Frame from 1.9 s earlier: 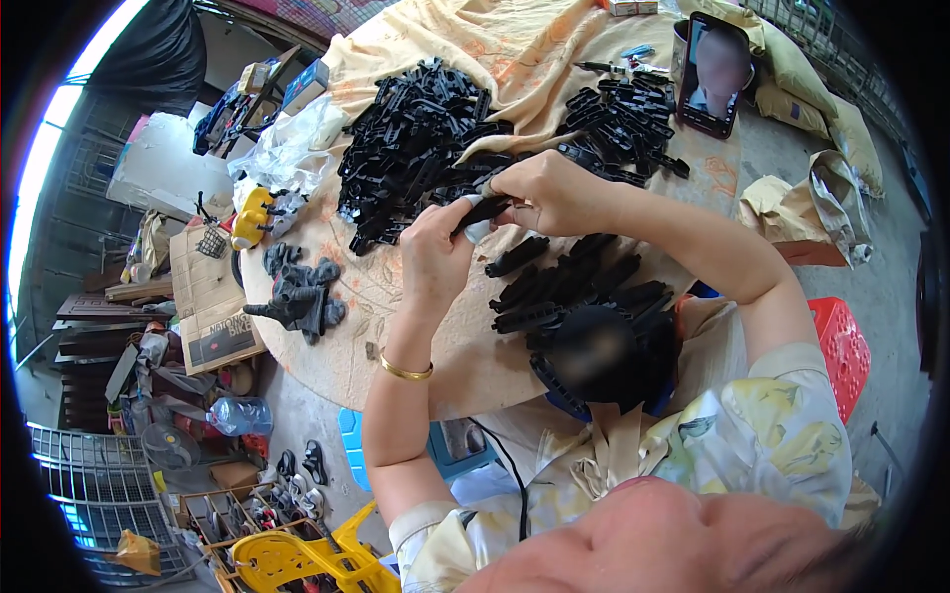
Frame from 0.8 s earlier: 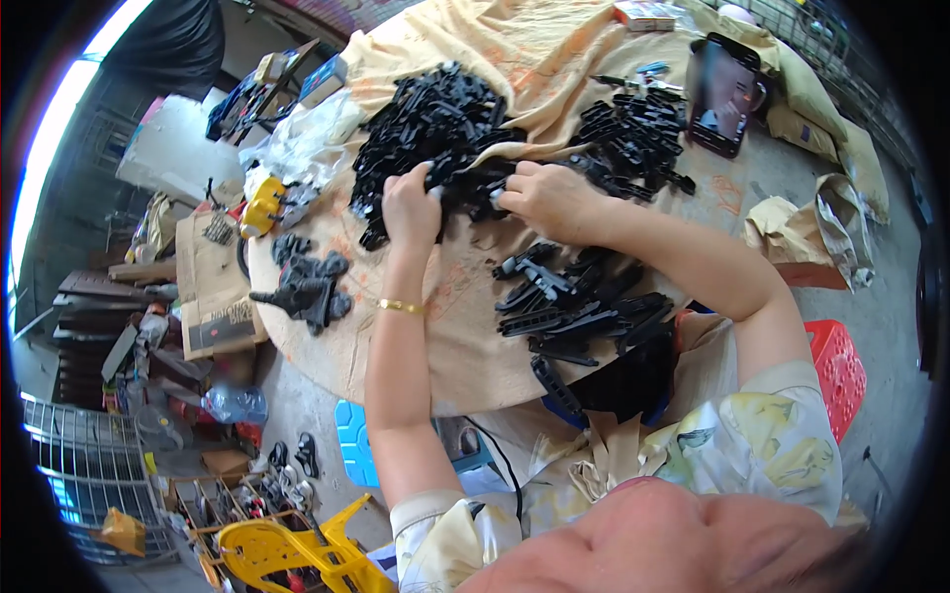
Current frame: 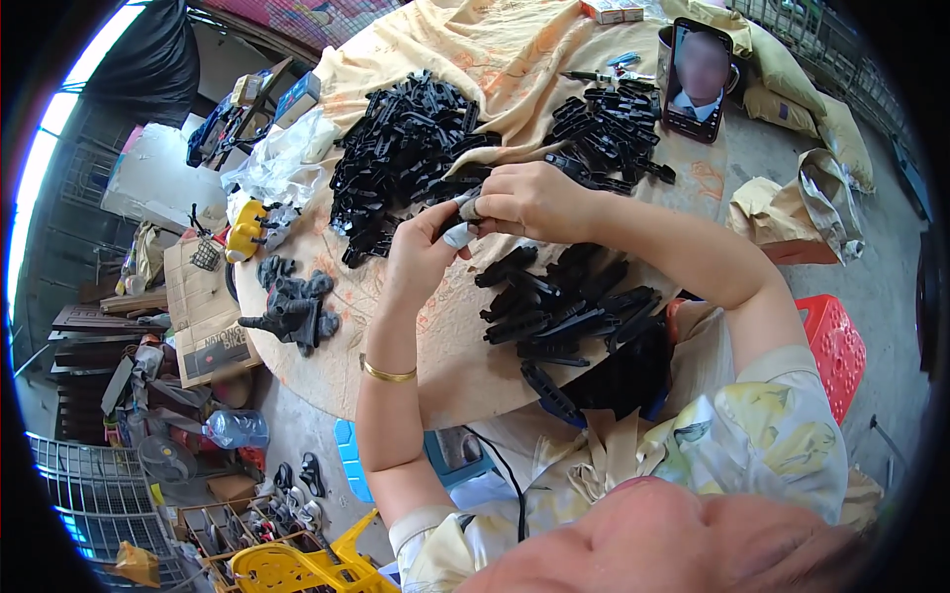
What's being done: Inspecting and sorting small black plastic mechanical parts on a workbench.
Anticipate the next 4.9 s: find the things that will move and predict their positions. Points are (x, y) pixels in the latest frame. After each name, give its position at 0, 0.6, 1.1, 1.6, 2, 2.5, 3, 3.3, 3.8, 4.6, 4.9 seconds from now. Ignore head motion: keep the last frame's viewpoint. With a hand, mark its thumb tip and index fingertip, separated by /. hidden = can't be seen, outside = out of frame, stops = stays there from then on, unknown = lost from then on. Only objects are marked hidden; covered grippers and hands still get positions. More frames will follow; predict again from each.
black plastic part: (453, 219) (471, 215) (477, 211) (473, 210) (526, 258) hidden hidden hidden hidden hidden hidden
black plastic part: hidden hidden hidden hidden hidden hidden (424, 190) (437, 201) (445, 216) stops
left hand: (467, 230)/(472, 205) (466, 233)/(462, 205) (474, 227)/(466, 201) (482, 219)/(472, 197) (530, 268)/(528, 239) (426, 192)/(425, 172) (433, 210)/(440, 192) (444, 217)/(441, 186) (463, 215)/(464, 194) (463, 222)/(457, 192) (465, 219)/(454, 192)
right hand: (487, 234)/(484, 214) (491, 238)/(483, 207) (500, 227)/(496, 204) (499, 225)/(488, 202) (485, 113)/(475, 111) (464, 117)/(457, 105) (515, 196)/(502, 175) (476, 168)/(466, 162) (463, 206)/(468, 199) (481, 217)/(472, 190) (482, 217)/(472, 193)

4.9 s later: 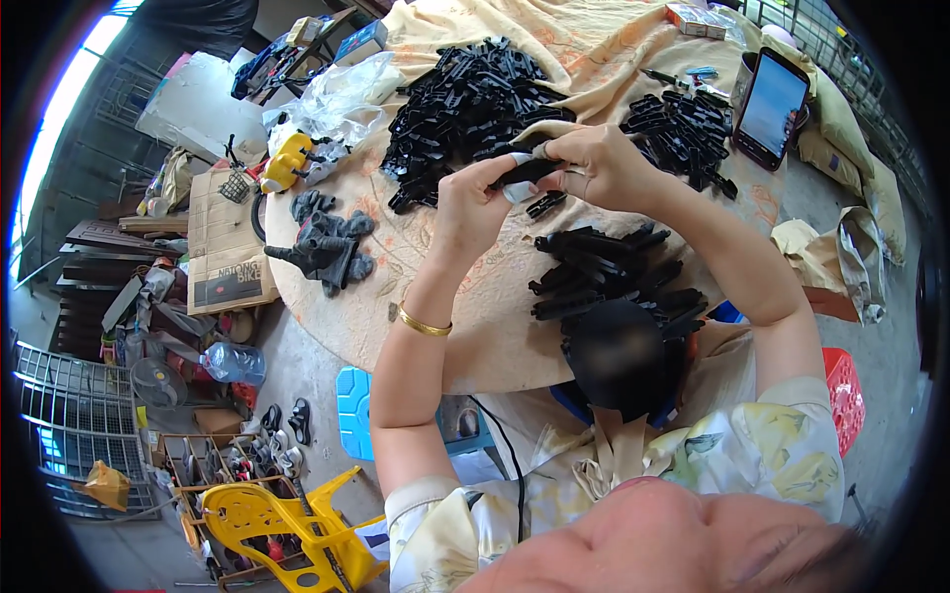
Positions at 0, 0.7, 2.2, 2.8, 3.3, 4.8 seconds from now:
black plastic part: (525, 172) (498, 302) stops
black plastic part: hidden hidden (528, 174) (532, 175) (576, 234) hidden
left hand: (530, 186)/(525, 157) (485, 143)/(485, 131) (517, 187)/(513, 152) (518, 195)/(516, 168) (575, 246)/(583, 212) (485, 166)/(498, 149)
right hand: (548, 187)/(543, 162) (555, 216)/(552, 201) (538, 197)/(532, 162) (542, 199)/(544, 169) (521, 102)/(527, 90) (529, 153)/(525, 136)

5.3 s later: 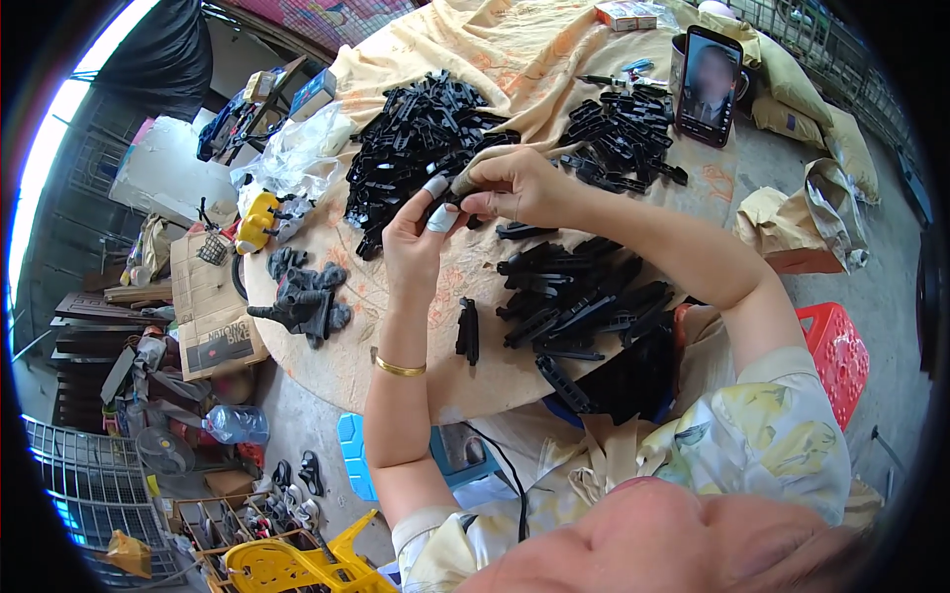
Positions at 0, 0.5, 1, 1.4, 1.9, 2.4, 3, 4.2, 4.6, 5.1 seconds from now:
black plastic part: (450, 199) (468, 205) (469, 203) (529, 268) hidden hidden hidden hidden hidden hidden
black plastic part: hidden hidden hidden hidden hidden hidden (444, 201) (456, 197) (469, 196) (468, 205)
left hand: (450, 205)/(446, 181) (466, 222)/(460, 193) (468, 217)/(460, 191) (531, 293)/(532, 255) (447, 120)/(425, 119) (441, 137)/(438, 125) (446, 211)/(440, 184) (460, 208)/(444, 182) (464, 215)/(444, 181) (470, 221)/(456, 196)
right hand: (468, 211)/(462, 195) (492, 221)/(476, 192) (492, 209)/(481, 191) (493, 215)/(472, 197) (503, 222)/(503, 207) (503, 213)/(505, 201) (469, 198)/(464, 186) (481, 198)/(477, 184) (478, 202)/(472, 165) (492, 215)/(485, 194)

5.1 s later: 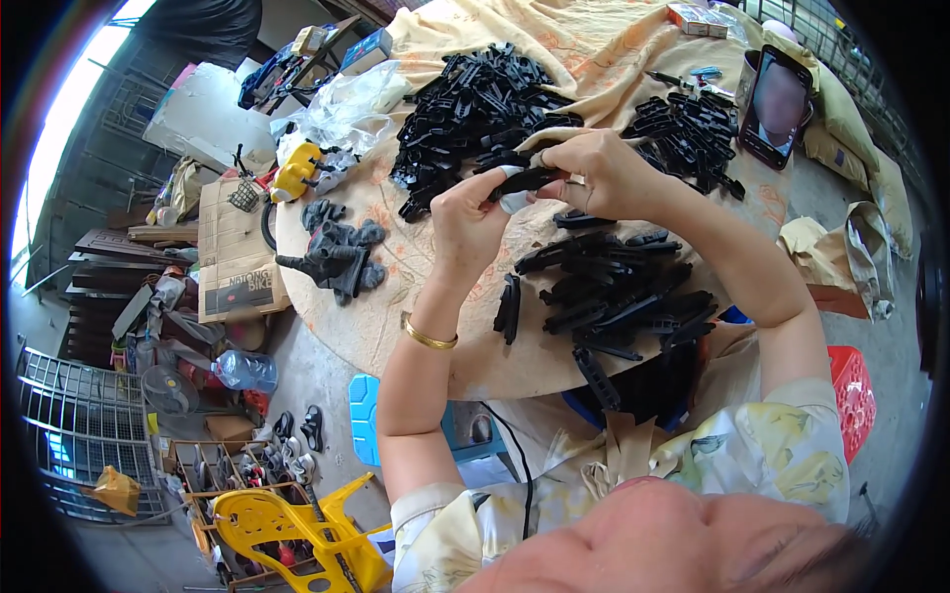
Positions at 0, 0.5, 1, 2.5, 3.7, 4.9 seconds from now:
black plastic part: (527, 181) (577, 249) hidden hidden hidden hidden
left hand: (527, 197)/(515, 170) (575, 272)/(585, 231) (489, 97)/(493, 94) (528, 177)/(513, 155) (525, 185)/(516, 159) (506, 116)/(491, 110)
right hand: (550, 194)/(546, 172) (557, 151)/(558, 135) (562, 168)/(564, 165) (546, 181)/(543, 163) (539, 200)/(553, 178) (558, 199)/(554, 179)

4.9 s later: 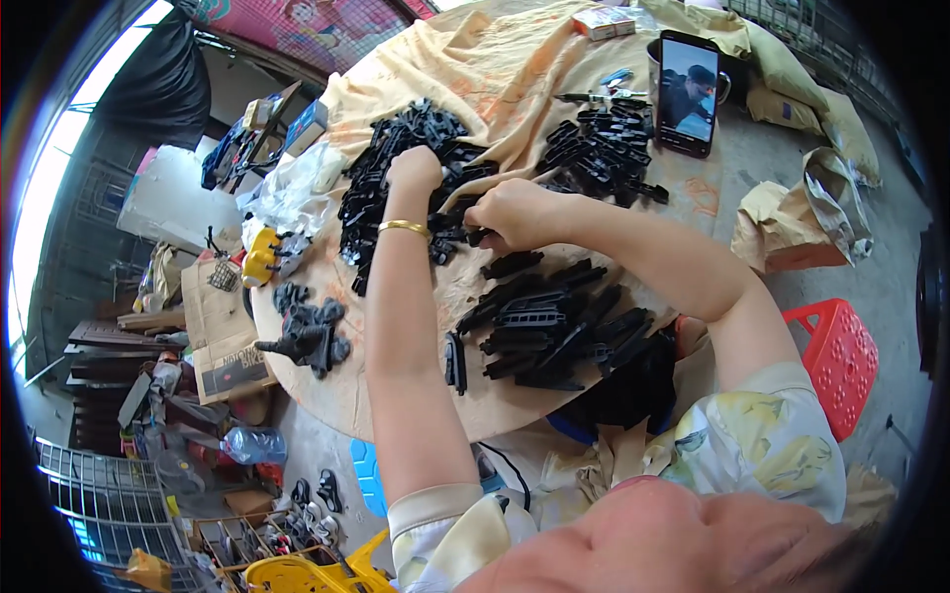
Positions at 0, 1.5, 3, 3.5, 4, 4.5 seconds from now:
left hand: (438, 172)/(425, 168) (443, 248)/(433, 225) (446, 248)/(435, 228) (464, 244)/(467, 229) (406, 173)/(400, 168) (440, 243)/(435, 226)
right hand: (490, 246)/(484, 228) (459, 245)/(456, 222) (470, 253)/(471, 229) (477, 221)/(472, 207) (487, 215)/(484, 201) (455, 230)/(444, 228)

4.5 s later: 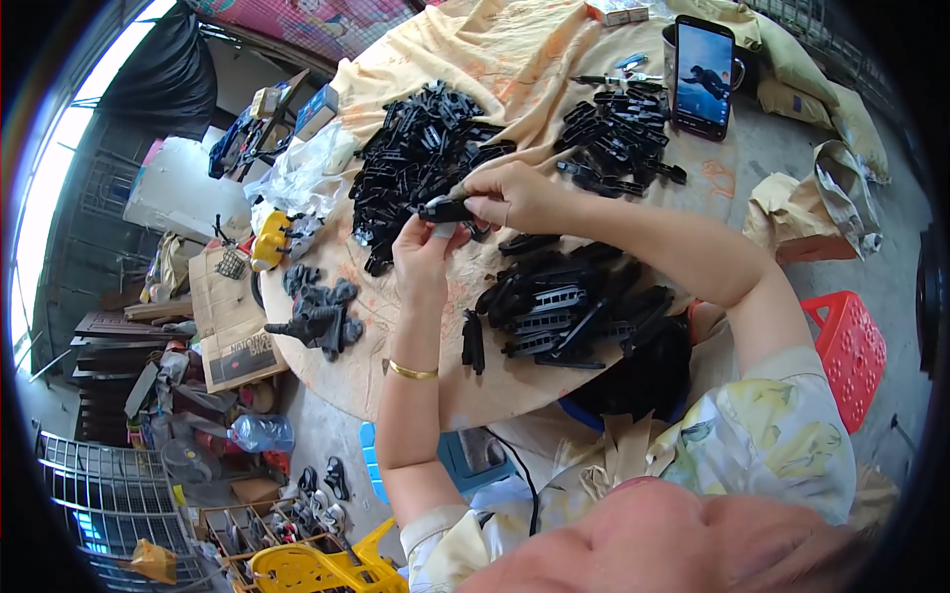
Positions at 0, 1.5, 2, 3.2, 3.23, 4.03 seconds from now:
black plastic part: hidden hidden hidden (459, 182) (460, 182) (451, 210)
left hand: (453, 224)/(448, 207) (464, 231)/(450, 208) (468, 223)/(449, 200) (453, 185)/(457, 176) (450, 185)/(455, 175) (448, 225)/(448, 194)
right hand: (469, 210)/(458, 208) (482, 231)/(482, 201) (485, 221)/(488, 201) (491, 210)/(485, 200) (490, 211)/(484, 199) (478, 214)/(470, 199)

